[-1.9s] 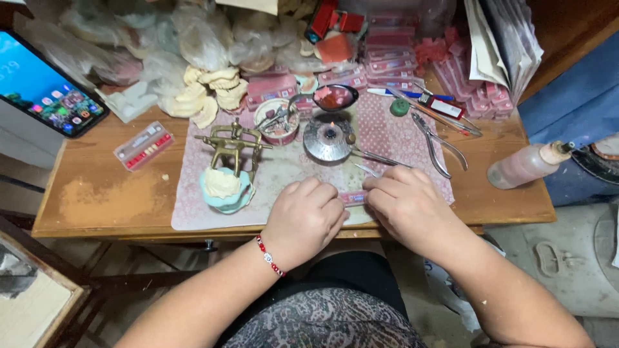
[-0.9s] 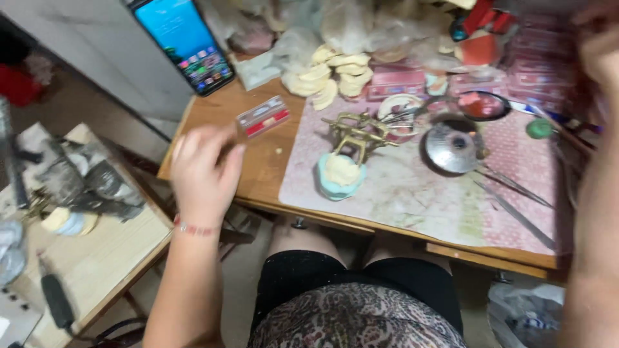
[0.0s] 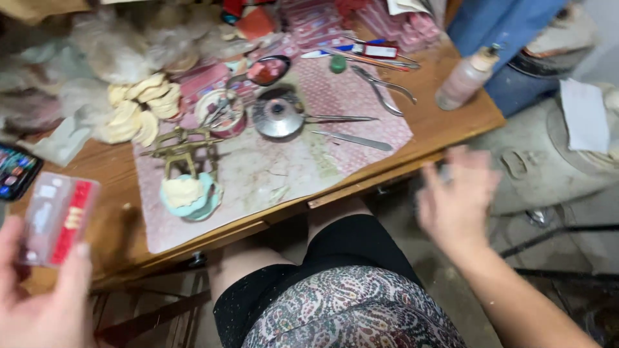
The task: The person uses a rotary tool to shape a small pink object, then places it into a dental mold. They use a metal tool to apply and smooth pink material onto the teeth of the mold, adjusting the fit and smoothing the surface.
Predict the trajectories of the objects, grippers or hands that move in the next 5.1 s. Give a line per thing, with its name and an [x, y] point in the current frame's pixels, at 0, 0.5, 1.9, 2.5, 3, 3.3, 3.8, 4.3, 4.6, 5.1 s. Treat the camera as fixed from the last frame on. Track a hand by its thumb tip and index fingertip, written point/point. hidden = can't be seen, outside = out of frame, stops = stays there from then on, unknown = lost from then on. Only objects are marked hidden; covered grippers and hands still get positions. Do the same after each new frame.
clear case with teeth on a red strip: [58, 220] [421, 225] hidden hidden hidden hidden hidden hidden hidden hidden
small artificial tooth: [127, 206] [127, 206] [127, 206] [106, 285] outside hidden hidden hidden hidden hidden
left hand: [81, 245]/[14, 223] [414, 240]/[424, 207] [265, 235]/[260, 225] [119, 210]/[121, 216] outside outside outside outside outside outside
right hand: [426, 192]/[427, 163] [423, 255]/[432, 195] [483, 173]/[480, 177] [311, 226]/[301, 222] [118, 336]/[120, 341] outside outside outside outside outside

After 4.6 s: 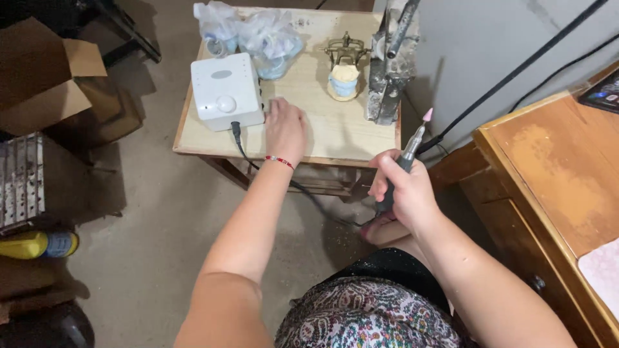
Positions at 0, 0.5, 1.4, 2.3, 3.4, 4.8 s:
small artificial tooth: hidden hidden [352, 168] [394, 201] [398, 198] [398, 199]
rotary handpiece with pink grinding tip: [401, 166] [399, 175] [387, 191] [400, 208] stops
left hand: [301, 120]/[298, 118] [297, 152]/[299, 146] [347, 166]/[348, 164] [385, 198]/[383, 195] [383, 199]/[380, 199] [386, 197]/[384, 195]
right hand: [379, 158]/[372, 162] [394, 156]/[376, 162] [369, 193]/[367, 187] [377, 203]/[393, 214] [381, 206]/[391, 210] [385, 202]/[395, 216]

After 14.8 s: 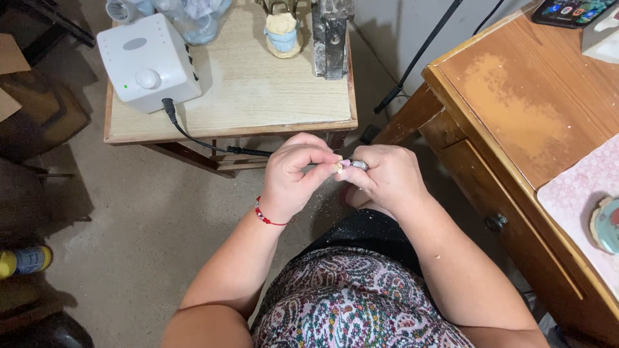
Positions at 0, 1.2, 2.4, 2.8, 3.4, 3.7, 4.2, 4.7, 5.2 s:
rotary handpiece with pink grinding tip: [359, 164] [357, 167] [356, 166] [356, 164] [375, 165] [373, 165] [374, 162] [378, 164] [379, 162]
left hand: [339, 163]/[336, 161] [337, 161]/[334, 161] [337, 158]/[335, 156] [337, 159]/[335, 157] [340, 159]/[338, 154] [340, 165]/[345, 157] stops
right hand: [337, 167]/[358, 171] [337, 169]/[354, 173] [339, 162]/[352, 174] [338, 165]/[353, 172] [344, 160]/[345, 164] [343, 164]/[343, 166] [348, 166]/[348, 166] [347, 162]/[352, 169] [348, 165]/[352, 168]

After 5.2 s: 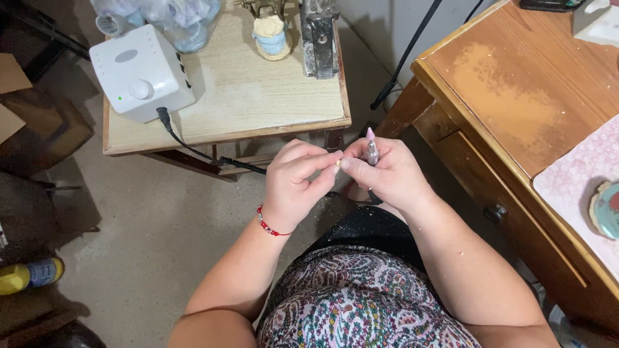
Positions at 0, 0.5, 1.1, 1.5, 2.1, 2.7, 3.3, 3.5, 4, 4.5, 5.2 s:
small artificial tooth: [339, 162] [336, 167] [334, 166] [333, 164] [333, 165] [328, 165] [338, 159] [336, 152] [336, 149] [335, 156] [343, 163]
rotary handpiece with pink grinding tip: [372, 159] [369, 164] [355, 168] [354, 168] [353, 167] [364, 166] [372, 168] [374, 174] [375, 175] [363, 167] [362, 167]
left hand: [336, 164]/[341, 156] [335, 167]/[339, 162] [330, 165]/[335, 162] [330, 164]/[335, 164] [330, 165]/[332, 166] [323, 165]/[324, 170] [332, 157]/[334, 157] [331, 154]/[336, 152] [331, 151]/[336, 145] [333, 156]/[336, 152] [342, 161]/[344, 157]
right hand: [342, 164]/[346, 167] [340, 166]/[347, 168] [333, 170]/[349, 171] [333, 172]/[350, 173] [333, 171]/[350, 172] [337, 165]/[335, 158] [336, 163]/[334, 161] [342, 163]/[339, 153] [349, 167]/[341, 156] [343, 168]/[354, 172] [339, 168]/[355, 176]

